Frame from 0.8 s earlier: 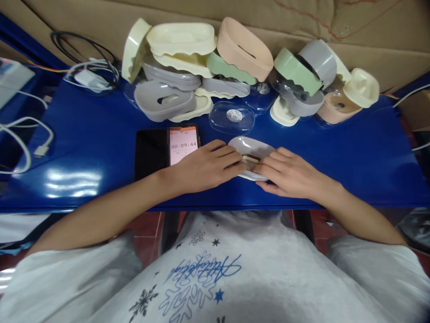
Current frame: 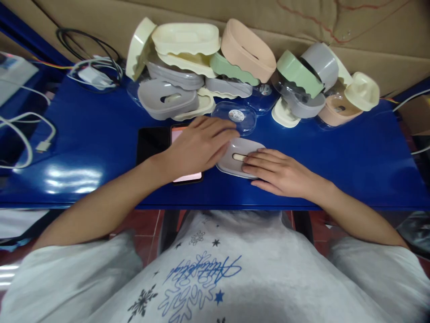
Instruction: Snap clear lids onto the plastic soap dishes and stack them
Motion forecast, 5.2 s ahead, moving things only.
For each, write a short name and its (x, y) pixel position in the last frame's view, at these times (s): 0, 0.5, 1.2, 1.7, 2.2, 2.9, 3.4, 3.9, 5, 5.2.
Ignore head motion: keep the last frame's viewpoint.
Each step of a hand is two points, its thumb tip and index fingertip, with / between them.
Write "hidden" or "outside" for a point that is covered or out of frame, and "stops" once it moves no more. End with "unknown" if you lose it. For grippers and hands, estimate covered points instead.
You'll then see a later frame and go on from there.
gray slotted soap dish: (241, 158) (258, 169) (252, 162) (252, 150) (252, 150) (250, 149) (252, 149) (252, 148) stops
cream soap dish base: (240, 161) (258, 171) (252, 164) hidden hidden hidden hidden hidden hidden hidden
clear lid with sticker: (234, 117) (233, 131) (235, 126) (258, 129) (254, 136) (251, 144) (253, 145) (254, 144) stops
left hand: (228, 146)/(238, 139) (226, 153)/(238, 134) (230, 138)/(234, 122) (236, 161)/(245, 138) (238, 161)/(242, 145) (241, 167)/(243, 151) (241, 167)/(245, 152) (241, 163)/(244, 154) (235, 160)/(244, 152) (235, 160)/(244, 152)
right hand: (252, 184)/(243, 170) (258, 191)/(264, 184) (258, 182)/(255, 174) (270, 166)/(285, 131) (272, 160)/(267, 135) (267, 163)/(262, 142) (270, 164)/(261, 144) (272, 163)/(264, 140) (266, 163)/(261, 139) (264, 162)/(260, 139)

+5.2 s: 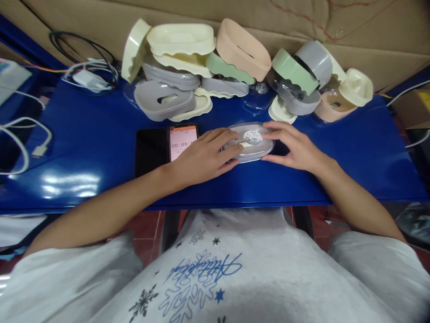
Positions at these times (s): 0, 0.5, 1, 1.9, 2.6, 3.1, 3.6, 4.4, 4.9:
gray slotted soap dish: (249, 144) (299, 143) (337, 143) (342, 142) stops
clear lid with sticker: (250, 140) (303, 139) (339, 140) (347, 139) stops
peach slotted soap dish: (244, 49) (244, 49) (244, 49) hidden (259, 135) (263, 134) (274, 133) (253, 156) (250, 154)
cream soap dish base: (181, 39) (181, 39) (181, 39) (181, 39) (181, 39) (216, 45) (252, 161) (254, 173) (252, 170)
left hand: (234, 159)/(242, 151) (233, 151)/(234, 144) (189, 93)/(184, 85) unknown
right hand: (263, 161)/(258, 138) (315, 158)/(316, 137) (326, 152)/(329, 119) (273, 150)/(266, 146) (267, 153)/(262, 147) (271, 151)/(266, 146) (275, 150)/(273, 146) (258, 179)/(248, 170) (259, 174)/(250, 168)

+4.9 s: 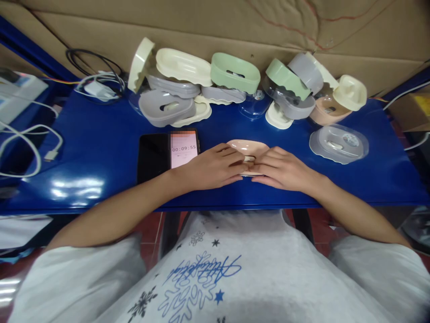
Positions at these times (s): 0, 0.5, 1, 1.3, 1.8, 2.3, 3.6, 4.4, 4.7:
peach slotted soap dish: (247, 156) (247, 167) (248, 167) (249, 168) (243, 171) (247, 163) (243, 151) (249, 174) (251, 170)
cream soap dish base: (249, 172) (247, 168) (247, 167) (246, 168) (238, 170) hidden hidden hidden hidden
clear lid with sticker: (254, 103) (254, 103) (255, 121) (254, 137) (250, 141) (246, 156) (240, 144) (248, 170) (250, 167)
left hand: (242, 175)/(248, 169) (247, 193)/(245, 179) (247, 192)/(244, 179) (244, 189)/(247, 176) (244, 177)/(256, 149) (237, 175)/(258, 160) (235, 164)/(248, 147) (240, 187)/(252, 172) (241, 185)/(252, 169)
right hand: (255, 176)/(247, 170) (253, 137)/(249, 117) (257, 142)/(248, 129) (265, 150)/(258, 135) (259, 156)/(254, 137) (254, 172)/(248, 153) (251, 170)/(242, 146) (258, 195)/(250, 167) (266, 141)/(258, 138)

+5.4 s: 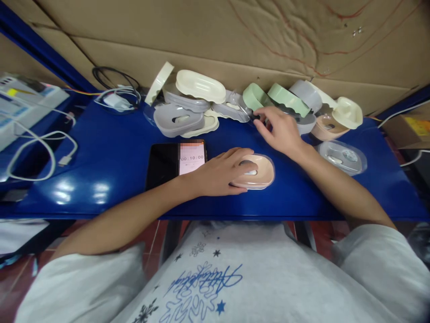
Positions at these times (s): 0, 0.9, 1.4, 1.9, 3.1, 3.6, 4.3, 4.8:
gray slotted soap dish: (341, 158) (341, 158) (377, 157) (381, 158) stops
clear lid with sticker: (345, 156) (345, 156) (379, 153) (384, 156) stops
peach slotted soap dish: (252, 172) (313, 176) (352, 173) (344, 166) stops
clear lid with sticker: (252, 170) (315, 173) (357, 170) hidden (353, 164) stops
cream soap dish base: (347, 112) (347, 112) (347, 112) (347, 112) (355, 123) (325, 137) (260, 168) (254, 180)
gray slotted soap dish: (306, 95) (306, 95) (306, 95) (306, 95) (306, 95) (306, 95) (306, 95) (312, 111)
peach slotted soap dish: (329, 127) (329, 127) (329, 127) (323, 126) (335, 138) stops
left hand: (242, 187)/(253, 171) (249, 188)/(259, 166) (247, 185)/(256, 168) (245, 184)/(252, 172) (243, 184)/(247, 175) (244, 185)/(248, 175) (249, 182)/(262, 167) (249, 195)/(239, 187)
right hand: (256, 124)/(252, 117) (311, 179)/(314, 156) (359, 166)/(359, 148) (312, 136)/(320, 126) (347, 123)/(356, 132) unknown

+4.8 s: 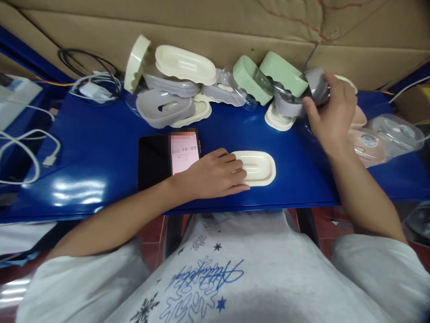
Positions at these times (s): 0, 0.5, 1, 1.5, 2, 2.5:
cream soap dish base: (253, 169) (253, 168) (249, 173) (249, 173) (252, 183) (251, 180)
gray slotted soap dish: (317, 85) (325, 69) (254, 148) (250, 145) (252, 163) (251, 164)
left hand: (248, 185)/(237, 177) (248, 173)/(250, 160) (240, 157)/(252, 129) (243, 162)/(243, 158) (246, 184)/(245, 172) (244, 181)/(246, 178)
right hand: (303, 100)/(323, 74) (334, 88)/(344, 63) (282, 166)/(267, 163) (262, 172)/(254, 167) (259, 184)/(257, 177) (255, 185)/(258, 181)

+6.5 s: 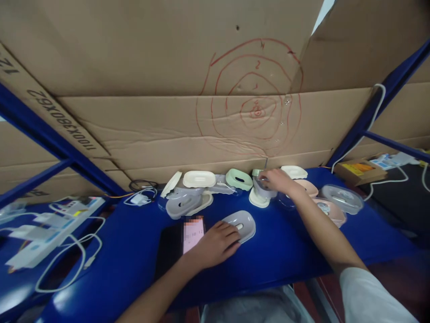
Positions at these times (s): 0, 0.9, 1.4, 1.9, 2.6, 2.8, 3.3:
gray slotted soap dish: (239, 227) (239, 227) (234, 221) (233, 220) (237, 222) stops
clear lid with sticker: (222, 182) (222, 182) (222, 182) (223, 187) (235, 193) (245, 210) (233, 221)
left hand: (240, 245)/(240, 243) (242, 243)/(242, 240) (233, 236)/(235, 234) (231, 236)/(231, 215) (237, 239)/(228, 203) (241, 241)/(226, 201) (233, 239)/(235, 220)
right hand: (263, 182)/(260, 181) (235, 194)/(230, 182) (226, 192)/(222, 181) (226, 197)/(220, 180) (236, 203)/(231, 181) (246, 224)/(240, 204) (240, 237)/(232, 222)

